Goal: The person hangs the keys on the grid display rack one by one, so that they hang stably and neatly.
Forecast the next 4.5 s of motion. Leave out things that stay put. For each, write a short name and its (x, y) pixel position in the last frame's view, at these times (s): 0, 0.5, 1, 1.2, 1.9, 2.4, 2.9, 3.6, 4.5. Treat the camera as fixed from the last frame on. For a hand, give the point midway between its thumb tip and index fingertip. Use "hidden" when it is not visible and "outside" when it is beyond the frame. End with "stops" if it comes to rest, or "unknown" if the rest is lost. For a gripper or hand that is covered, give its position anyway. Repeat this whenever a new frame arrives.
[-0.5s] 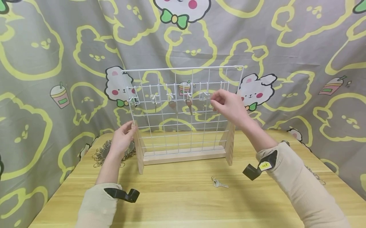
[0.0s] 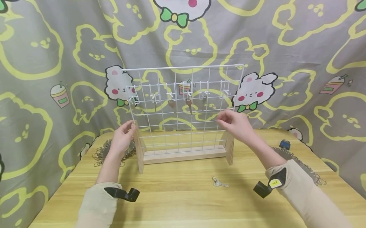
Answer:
silver key with ring: (219, 183) (219, 183) (219, 183) (219, 183) (217, 183) (218, 180) (222, 171) (228, 161) (237, 135)
right hand: (218, 121) (220, 146) (217, 168) (215, 174) (215, 181) (216, 175) (222, 167) (229, 156) (240, 129)

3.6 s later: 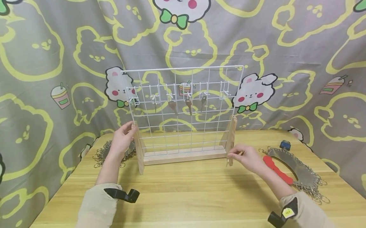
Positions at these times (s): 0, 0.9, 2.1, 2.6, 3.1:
silver key with ring: (228, 161) (237, 135) (234, 107) (232, 103) (228, 103)
right hand: (229, 157) (240, 129) (235, 99) (233, 94) (233, 101)

